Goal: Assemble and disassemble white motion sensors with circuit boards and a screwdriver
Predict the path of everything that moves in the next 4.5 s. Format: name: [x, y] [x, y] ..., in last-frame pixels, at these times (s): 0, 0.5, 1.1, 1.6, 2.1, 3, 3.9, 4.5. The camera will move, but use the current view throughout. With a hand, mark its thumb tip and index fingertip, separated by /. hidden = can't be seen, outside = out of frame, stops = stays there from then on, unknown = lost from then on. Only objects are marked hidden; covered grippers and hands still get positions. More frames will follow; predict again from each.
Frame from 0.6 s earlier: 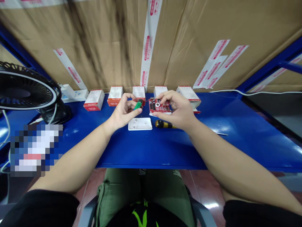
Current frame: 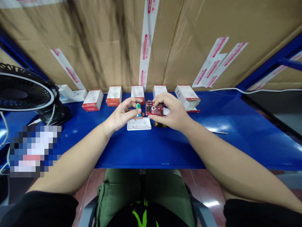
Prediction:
red circuit board with wired green battery: [153, 109] [152, 111] [151, 112] [148, 113] [145, 116] [145, 115] [150, 110] [151, 109]
left hand: [142, 111]/[141, 103] [142, 110]/[140, 105] [147, 115]/[140, 105] [146, 118]/[143, 107] [142, 120]/[139, 109] [141, 122]/[137, 113] [138, 108]/[137, 106] [139, 108]/[137, 103]
right hand: [147, 116]/[154, 110] [147, 117]/[150, 108] [146, 119]/[149, 109] [143, 120]/[147, 111] [141, 121]/[142, 113] [142, 120]/[143, 115] [146, 116]/[149, 110] [147, 115]/[151, 110]

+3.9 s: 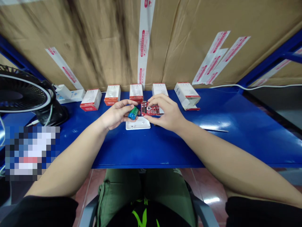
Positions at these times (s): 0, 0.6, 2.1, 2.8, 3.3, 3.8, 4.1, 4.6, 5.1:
red circuit board with wired green battery: [148, 109] [149, 108] [148, 112] [148, 111] [148, 111] [145, 114] [144, 114] [143, 116] [142, 117]
left hand: [137, 107]/[136, 105] [137, 107]/[135, 102] [136, 106]/[132, 99] [136, 109]/[136, 99] [139, 118]/[141, 111] [137, 116]/[138, 104] [138, 114]/[139, 108] [140, 117]/[138, 110] [138, 121]/[140, 110]
right hand: [144, 115]/[148, 109] [145, 114]/[149, 109] [144, 119]/[147, 112] [144, 118]/[147, 111] [145, 118]/[148, 111] [141, 122]/[144, 114] [139, 121]/[144, 115] [139, 122]/[142, 116] [138, 123]/[141, 116]

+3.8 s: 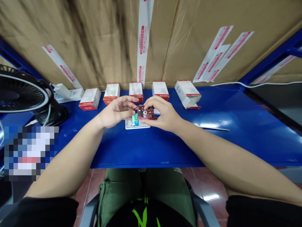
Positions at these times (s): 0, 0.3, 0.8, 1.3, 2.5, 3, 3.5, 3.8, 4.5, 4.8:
left hand: [136, 116]/[137, 103] [137, 114]/[138, 107] [139, 116]/[138, 109] [138, 121]/[139, 109] [137, 116]/[136, 108] stops

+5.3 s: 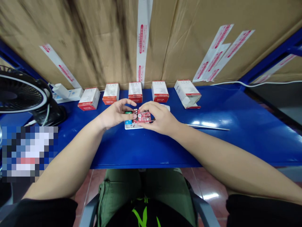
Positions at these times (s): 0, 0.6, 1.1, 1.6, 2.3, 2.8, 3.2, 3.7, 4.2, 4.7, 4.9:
red circuit board with wired green battery: [141, 117] [133, 119] [138, 117] [138, 114] [141, 107] [142, 106] [143, 106] [137, 118] [133, 130] stops
white sensor housing tray: [136, 126] [140, 124] [138, 121] [138, 119] [141, 112] [141, 110] [142, 109] [136, 121] [133, 132] stops
left hand: [138, 119]/[136, 108] [129, 120]/[131, 116] [134, 117]/[136, 111] [135, 113]/[133, 109] [137, 115]/[132, 98] [136, 105]/[131, 99] [137, 105]/[134, 97] [132, 129]/[132, 116] [125, 139]/[125, 128] [129, 141]/[129, 126] [128, 142]/[129, 126]
right hand: [137, 123]/[139, 116] [142, 130]/[137, 115] [141, 125]/[139, 113] [140, 122]/[140, 113] [143, 116]/[144, 106] [144, 114]/[144, 104] [146, 109]/[148, 100] [142, 119]/[142, 114] [149, 114]/[148, 117] [140, 117]/[136, 120] [138, 117]/[136, 121]

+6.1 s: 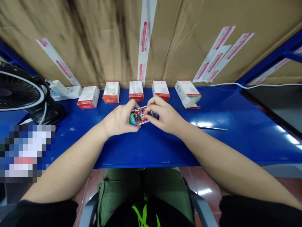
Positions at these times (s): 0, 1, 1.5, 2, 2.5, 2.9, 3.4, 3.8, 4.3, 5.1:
red circuit board with wired green battery: [140, 116] [141, 115] [140, 117] [141, 118] [140, 118] [140, 118] [141, 120] [141, 119] [140, 119] [143, 123]
white sensor housing tray: [141, 119] [142, 118] [141, 120] [142, 121] [141, 121] [141, 121] [142, 123] [142, 122] [141, 122] [143, 126]
black and gold screwdriver: [201, 127] [201, 127] [201, 127] [201, 127] [201, 127] [201, 127] [201, 127] [201, 127] [201, 127] [162, 121]
left hand: [137, 127]/[136, 113] [140, 125]/[136, 112] [140, 128]/[136, 113] [140, 128]/[137, 114] [140, 129]/[137, 114] [140, 129]/[138, 115] [141, 130]/[139, 116] [142, 130]/[138, 116] [141, 130]/[138, 115] [139, 133]/[139, 119]
right hand: [146, 116]/[145, 118] [147, 113]/[145, 116] [145, 115]/[144, 119] [147, 116]/[146, 120] [146, 117]/[144, 119] [146, 116]/[146, 119] [147, 118]/[146, 121] [146, 117]/[145, 119] [148, 117]/[147, 121] [161, 121]/[161, 118]

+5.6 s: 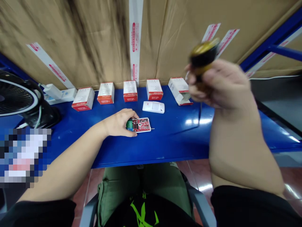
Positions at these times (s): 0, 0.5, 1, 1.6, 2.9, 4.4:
black and gold screwdriver: [203, 79] [180, 68] [157, 58] [154, 63] hidden [148, 62]
left hand: [135, 134]/[137, 122] [138, 134]/[144, 122] [139, 134]/[144, 124] [139, 134]/[145, 125] [139, 135]/[143, 125] [136, 134]/[142, 125]

